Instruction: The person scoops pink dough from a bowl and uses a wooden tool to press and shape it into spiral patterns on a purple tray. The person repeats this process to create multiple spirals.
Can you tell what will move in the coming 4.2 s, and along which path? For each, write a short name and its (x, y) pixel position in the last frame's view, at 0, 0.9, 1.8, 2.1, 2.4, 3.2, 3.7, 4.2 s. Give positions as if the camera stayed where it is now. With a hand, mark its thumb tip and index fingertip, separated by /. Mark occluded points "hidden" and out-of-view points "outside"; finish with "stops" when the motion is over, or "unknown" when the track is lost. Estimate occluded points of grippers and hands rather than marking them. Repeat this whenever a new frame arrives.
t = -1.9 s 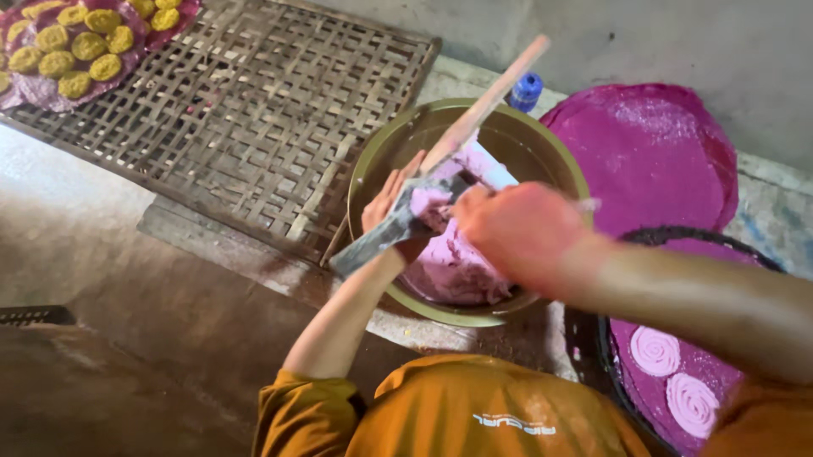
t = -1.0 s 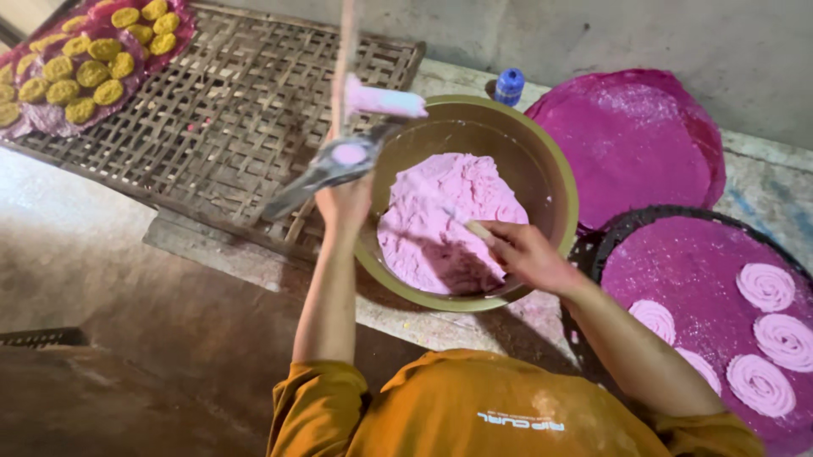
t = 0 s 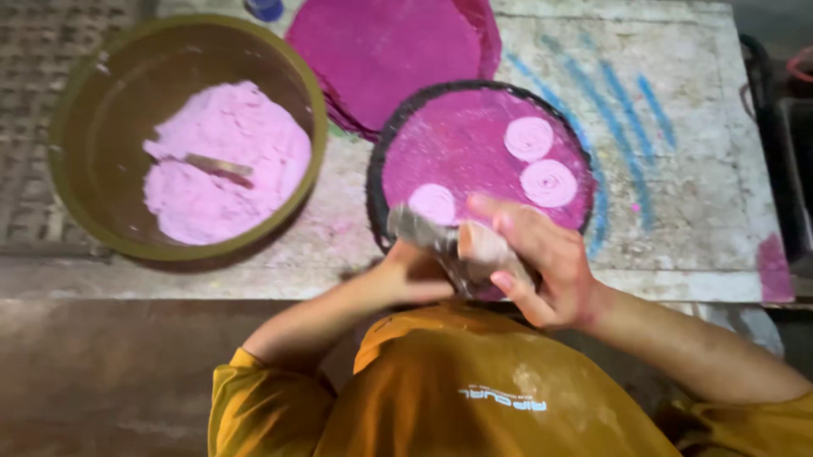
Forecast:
wooden dough press: (464, 251) (629, 151) (482, 169) (482, 166) (477, 164) (498, 160) (459, 145) (507, 131)
black-rimmed tray with purple mesh: (483, 184) (476, 187) (461, 198) stops
left hand: (473, 292)/(492, 247) (383, 172)/(388, 144) (391, 101)/(406, 93) (394, 98)/(405, 94) (381, 95)/(395, 91) (397, 90)/(415, 86) (353, 66)/(372, 64) (405, 53)/(428, 48)
right hand: (503, 275)/(502, 216) (633, 235)/(599, 190) (531, 183)/(521, 230) (525, 180)/(521, 221) (525, 183)/(518, 231) (552, 179)/(549, 233) (510, 164)/(502, 212) (555, 150)/(550, 199)

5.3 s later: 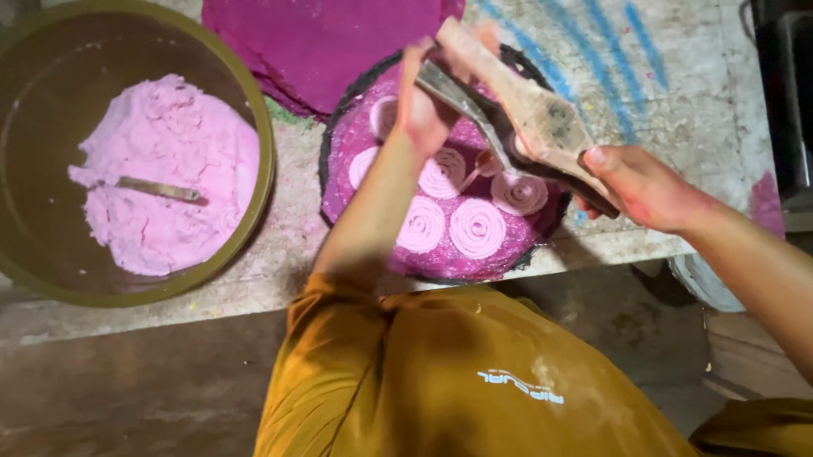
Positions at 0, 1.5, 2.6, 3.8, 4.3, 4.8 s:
wooden dough press: (536, 131) (618, 144) (574, 133) (446, 183) (452, 182) (479, 160)
black-rimmed tray with purple mesh: (445, 163) (445, 163) (437, 163) (415, 174) stops
left hand: (423, 29)/(456, 47) (439, 159)/(454, 154) (325, 103)/(324, 79) (316, 131)/(346, 139) (317, 130)/(347, 141) (328, 104)/(358, 106)
right hand: (592, 154)/(577, 195) (673, 184)/(599, 182) (634, 167)/(560, 183) (498, 183)/(510, 220) (504, 187)/(522, 217) (539, 153)/(557, 207)

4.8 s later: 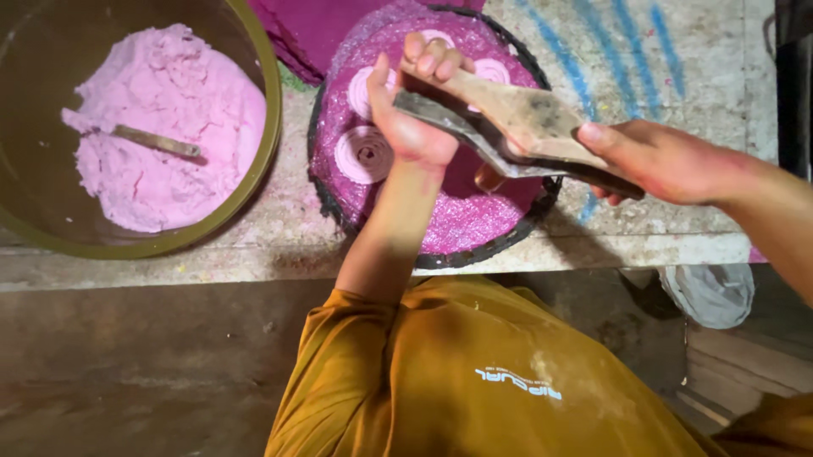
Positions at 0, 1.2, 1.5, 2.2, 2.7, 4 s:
wooden dough press: (525, 129) (543, 132) (556, 123) (665, 167) (690, 179) (663, 174)
left hand: (379, 53)/(411, 58) (418, 88)/(469, 100) (472, 191)/(477, 154) (304, 156)/(288, 131) (643, 262)/(735, 238) (631, 234)/(656, 235)
right hand: (585, 129)/(591, 191) (610, 151)/(607, 204) (610, 159)/(584, 189) (646, 210)/(620, 252) (623, 307)/(618, 291) (611, 247)/(608, 278)

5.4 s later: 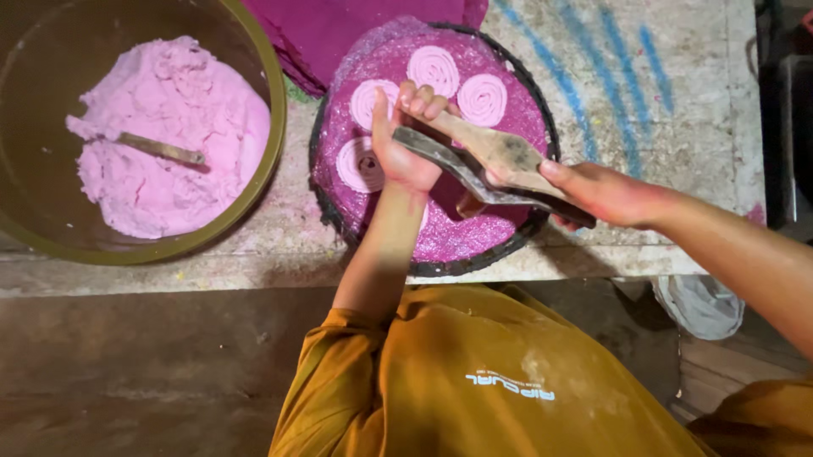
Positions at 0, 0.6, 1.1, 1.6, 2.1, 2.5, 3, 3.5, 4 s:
wooden dough press: (502, 165) (467, 159) (468, 150) (492, 142) (509, 171) (470, 132) (532, 178) (487, 117) (493, 184)
left hand: (376, 90)/(403, 108) (332, 90)/(368, 110) (317, 75)/(356, 98) (338, 66)/(376, 86) (367, 99)/(398, 118) (319, 50)/(357, 74) (393, 96)/(418, 117) (354, 30)/(384, 52) (358, 104)/(386, 125)
right hand: (549, 166)/(548, 212) (514, 174)/(519, 196) (514, 164)/(513, 180) (534, 152)/(536, 174) (560, 180)/(567, 208) (520, 142)/(522, 161) (585, 184)/(595, 223) (536, 128)/(541, 155) (547, 189)/(565, 231)

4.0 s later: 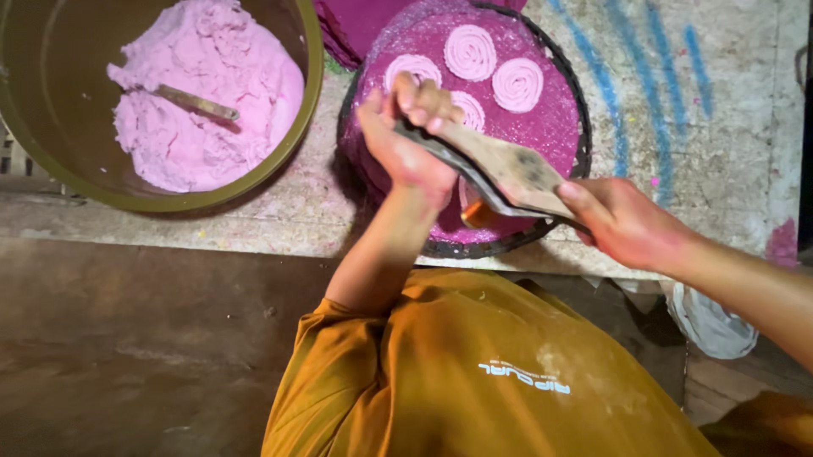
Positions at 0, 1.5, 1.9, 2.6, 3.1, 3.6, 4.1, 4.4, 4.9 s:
wooden dough press: (511, 178) (555, 197) (588, 181) (572, 171) (608, 167) (665, 187) (634, 177) (468, 194) (280, 222)
left hand: (377, 90)/(405, 113) (486, 88)/(493, 110) (523, 68)/(534, 92) (505, 183)/(514, 162) (489, 172)/(501, 158) (510, 179)/(516, 168) (510, 158)/(526, 144) (492, 207)/(485, 144) (326, 204)/(291, 179)
right hand: (565, 185)/(580, 228) (598, 225)/(594, 264) (631, 204)/(628, 244) (611, 197)/(604, 231) (645, 208)/(603, 225) (690, 237)/(629, 237) (658, 224)/(599, 229) (542, 212)/(512, 208) (505, 211)/(503, 203)

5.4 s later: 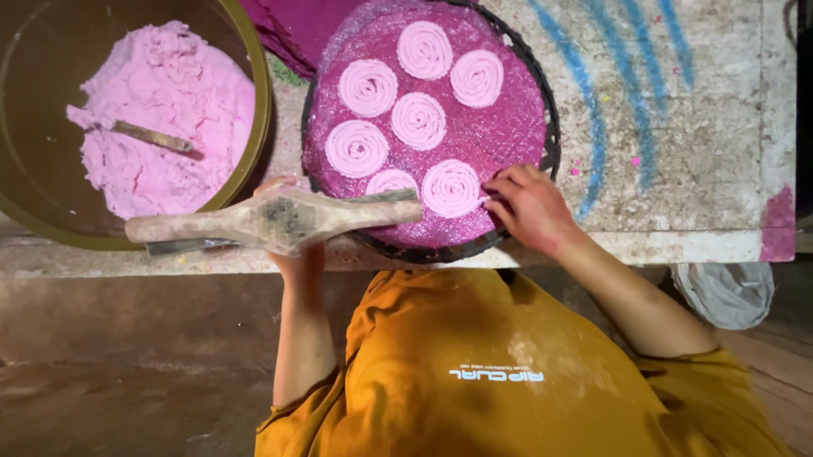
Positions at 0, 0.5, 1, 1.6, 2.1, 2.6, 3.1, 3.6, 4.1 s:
wooden dough press: (280, 218) (287, 215) (291, 216) (295, 215) (297, 214) (307, 246) (280, 282) (49, 412) outside
left hand: (314, 201)/(294, 186) (321, 201)/(298, 186) (323, 202)/(297, 187) (330, 201)/(299, 186) (335, 198)/(301, 184) (346, 223)/(307, 215) (316, 254)/(276, 249) (84, 373)/(47, 378) outside
right hand: (489, 205)/(489, 193) (483, 217)/(497, 213) (478, 220)/(485, 212) (506, 194)/(509, 189) (519, 194)/(515, 190) (508, 220)/(513, 210) (501, 201)/(504, 193) (245, 226)/(220, 217) outside

